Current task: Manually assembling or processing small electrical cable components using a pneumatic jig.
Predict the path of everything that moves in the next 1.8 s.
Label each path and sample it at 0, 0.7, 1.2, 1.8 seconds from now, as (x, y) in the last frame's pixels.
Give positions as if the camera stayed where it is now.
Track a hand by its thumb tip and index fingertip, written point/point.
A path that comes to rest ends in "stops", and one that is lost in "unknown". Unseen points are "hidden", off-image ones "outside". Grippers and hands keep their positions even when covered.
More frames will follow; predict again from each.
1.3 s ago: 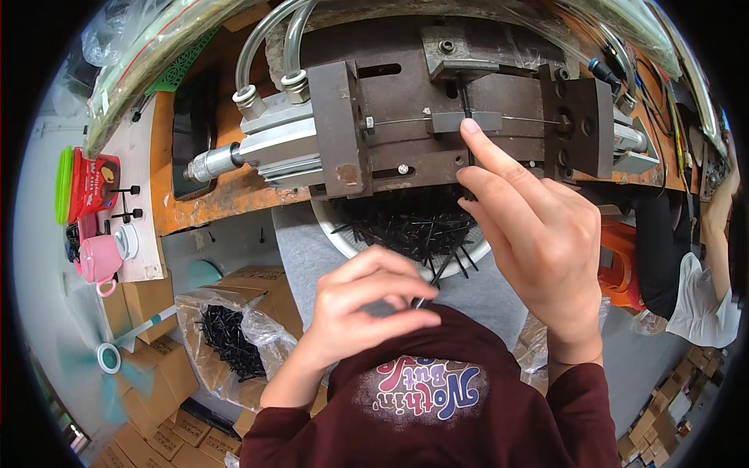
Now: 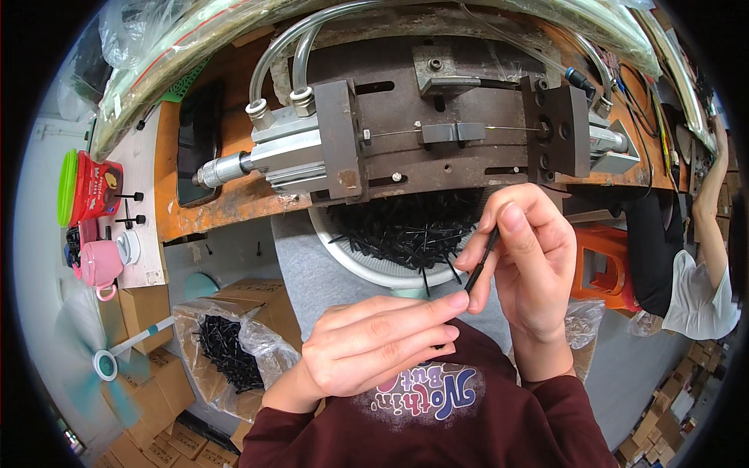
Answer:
black plastic stem component: (474, 276) (464, 281) (440, 183) (451, 133)
left hand: (444, 350)/(448, 325) (439, 348)/(440, 322) (447, 286)/(442, 251) (460, 208)/(459, 184)
right hand: (509, 207)/(481, 220) (493, 227)/(470, 228) (542, 162)/(534, 138) outside

